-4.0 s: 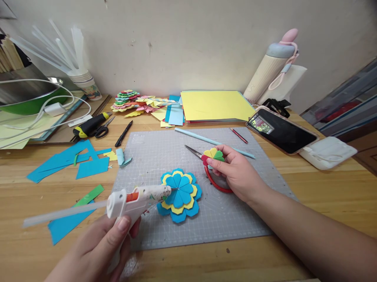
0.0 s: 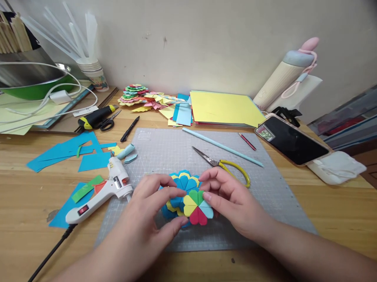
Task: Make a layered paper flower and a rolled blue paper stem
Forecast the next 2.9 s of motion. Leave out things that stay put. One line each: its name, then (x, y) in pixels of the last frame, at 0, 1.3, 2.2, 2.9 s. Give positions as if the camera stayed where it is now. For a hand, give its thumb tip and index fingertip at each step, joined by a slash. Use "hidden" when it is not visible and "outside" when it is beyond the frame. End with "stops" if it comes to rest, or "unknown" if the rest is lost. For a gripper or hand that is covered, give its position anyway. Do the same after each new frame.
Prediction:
small multicolored paper flower: (198, 208) (179, 184) (187, 195) (186, 193)
left hand: (181, 213)/(188, 197) (170, 193)/(169, 181) (176, 204)/(176, 193) (176, 200)/(175, 192)
right hand: (201, 193)/(199, 183) (204, 187)/(201, 174) (200, 197)/(193, 178) (198, 194)/(191, 179)

